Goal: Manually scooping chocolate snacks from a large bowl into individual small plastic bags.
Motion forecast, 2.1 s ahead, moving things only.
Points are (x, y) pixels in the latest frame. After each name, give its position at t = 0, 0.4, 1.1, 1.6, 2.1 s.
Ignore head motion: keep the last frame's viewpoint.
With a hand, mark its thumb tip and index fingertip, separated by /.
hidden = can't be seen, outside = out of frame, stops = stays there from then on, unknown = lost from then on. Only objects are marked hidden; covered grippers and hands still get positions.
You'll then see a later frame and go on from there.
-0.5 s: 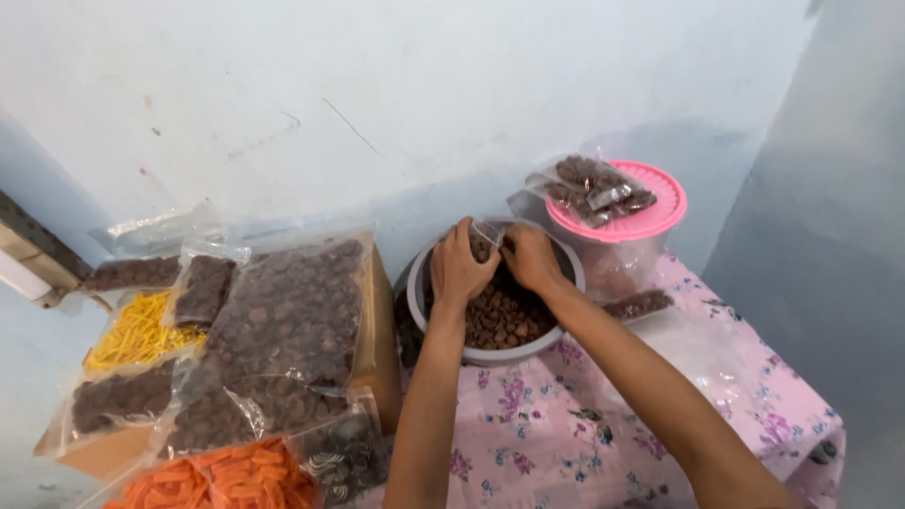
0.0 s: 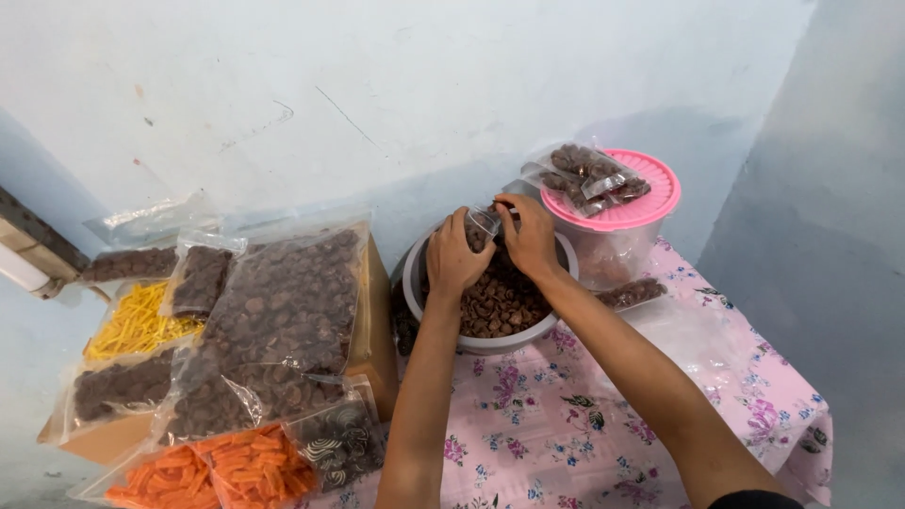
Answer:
right hand: (499, 203)/(496, 197) (492, 208)/(491, 200) (499, 204)/(497, 209) (487, 214)/(478, 214) (485, 219)/(477, 212)

